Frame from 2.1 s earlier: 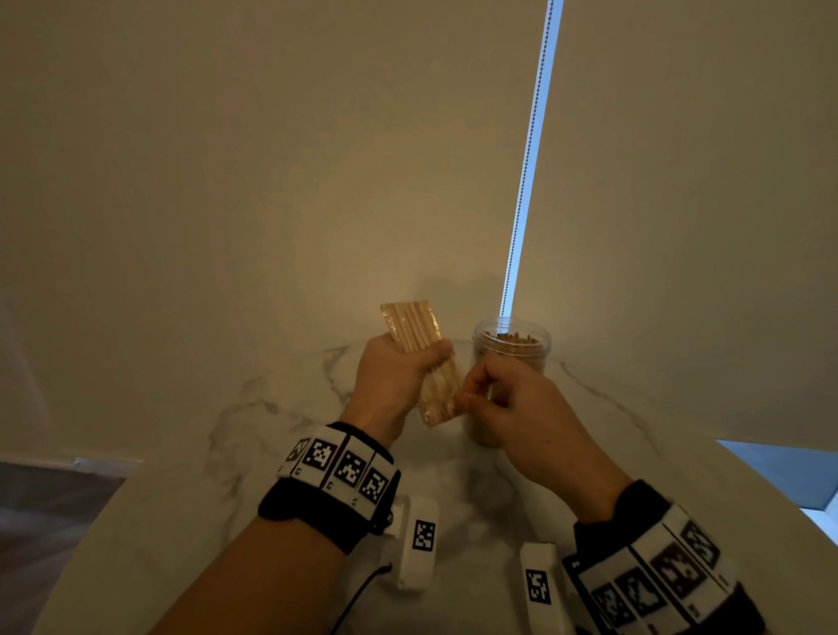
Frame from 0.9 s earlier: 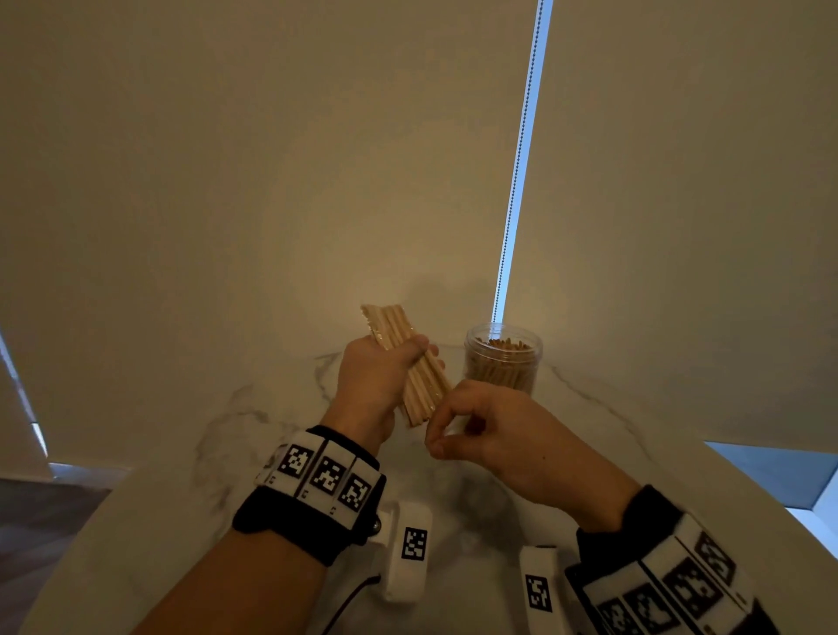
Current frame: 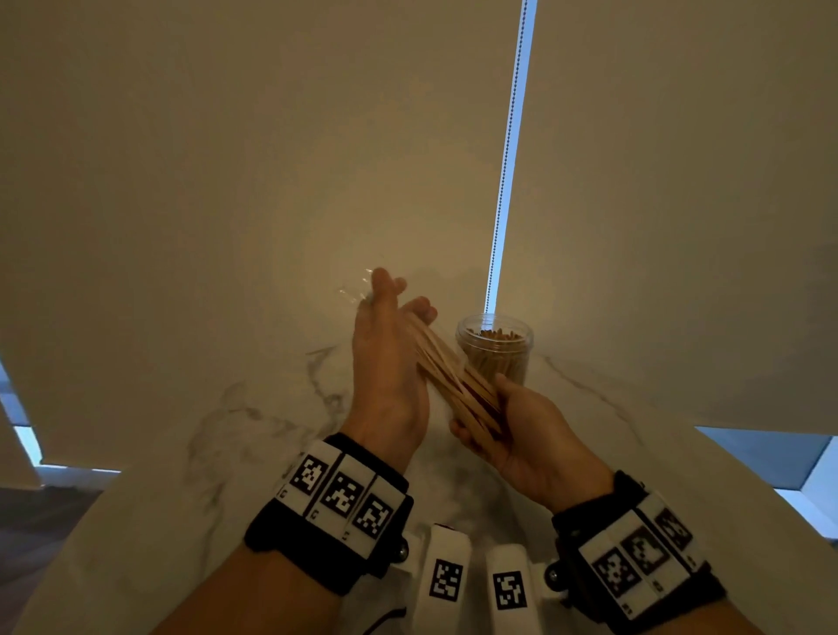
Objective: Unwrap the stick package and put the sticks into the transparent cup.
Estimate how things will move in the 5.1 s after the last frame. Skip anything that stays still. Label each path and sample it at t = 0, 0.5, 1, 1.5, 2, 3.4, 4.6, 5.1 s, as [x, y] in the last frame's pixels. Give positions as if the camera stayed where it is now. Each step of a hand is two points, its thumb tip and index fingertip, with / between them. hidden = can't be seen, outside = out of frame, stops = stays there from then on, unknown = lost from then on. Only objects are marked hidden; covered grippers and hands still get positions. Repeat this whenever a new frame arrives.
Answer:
bundle of wooden sticks: [448, 374] [448, 387] [457, 371] [448, 362] [458, 365] [470, 367] [474, 385] [472, 393]
clear plastic wrapper: [393, 318] [374, 319] [408, 320] [382, 315] [373, 320] [339, 336] [459, 456] [459, 456]
left hand: [380, 275]/[409, 281] [363, 286]/[391, 289] [403, 296]/[415, 293] [368, 296]/[390, 286] [363, 292]/[371, 289] [329, 312]/[336, 306] [464, 329]/[460, 341] [453, 348]/[453, 362]
right hand: [492, 380]/[455, 391] [480, 380]/[450, 411] [493, 358]/[474, 399] [493, 343]/[473, 392] [499, 346]/[493, 400] [507, 342]/[510, 404] [504, 355]/[510, 399] [465, 424]/[491, 404]

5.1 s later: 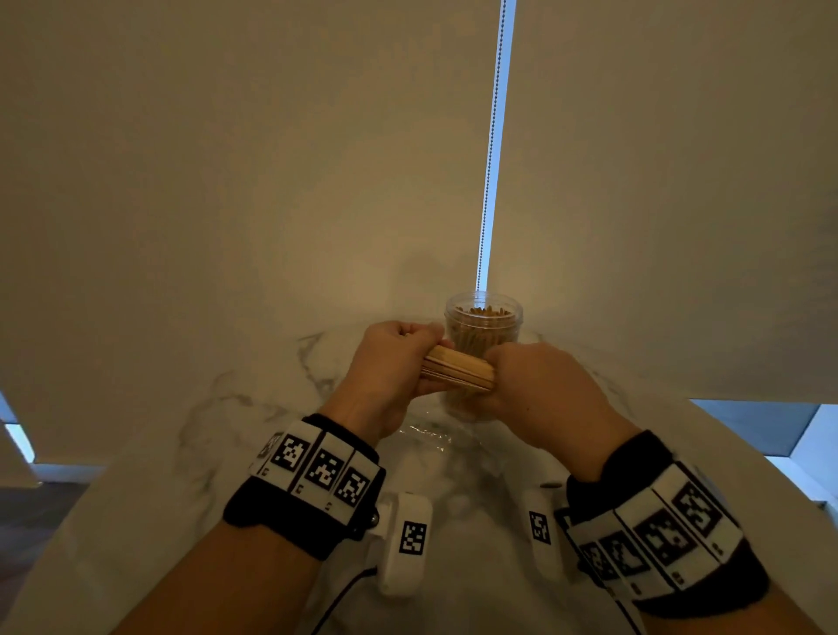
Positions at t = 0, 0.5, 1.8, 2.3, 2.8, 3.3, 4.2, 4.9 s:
bundle of wooden sticks: [461, 369] [482, 377] [486, 299] [488, 308] [483, 310] [479, 309] [473, 313] [477, 333]
left hand: [441, 325]/[441, 339] [489, 325]/[477, 378] [512, 342]/[461, 290] [508, 341]/[463, 293] [504, 341]/[463, 294] [505, 344]/[459, 294] [506, 346]/[466, 295] [499, 349]/[461, 293]
right hand: [454, 400]/[480, 380] [486, 379]/[507, 373] [472, 280]/[504, 261] [460, 287]/[491, 266] [442, 263]/[453, 255] [499, 267]/[493, 272] [453, 295]/[459, 268] [460, 278]/[452, 276]

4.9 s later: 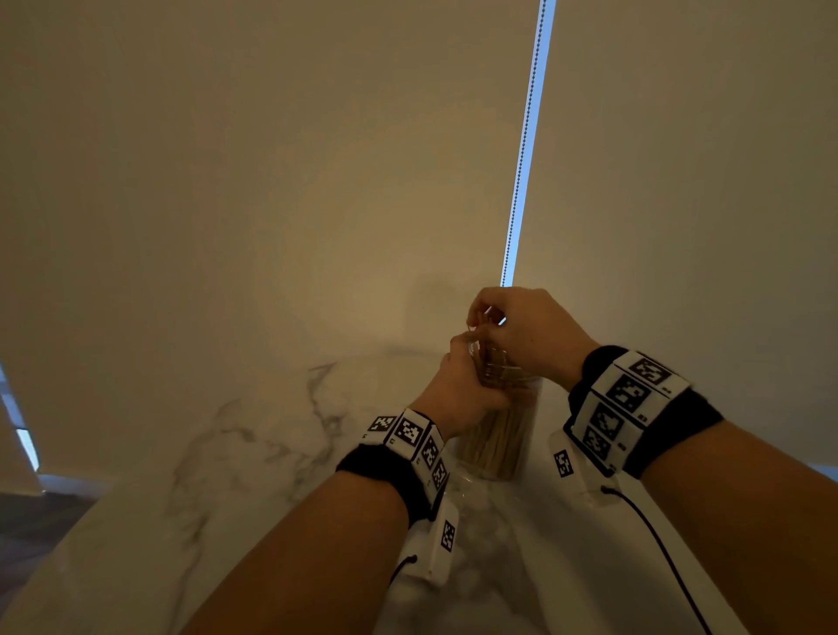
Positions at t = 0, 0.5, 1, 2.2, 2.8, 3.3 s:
bundle of wooden sticks: [498, 382] [500, 395] [500, 402] [501, 411] stops
right hand: [482, 323]/[473, 321] [494, 339]/[482, 345] [491, 318]/[505, 341] [477, 338]/[482, 355] [509, 342]/[508, 343] [506, 340]/[501, 346]

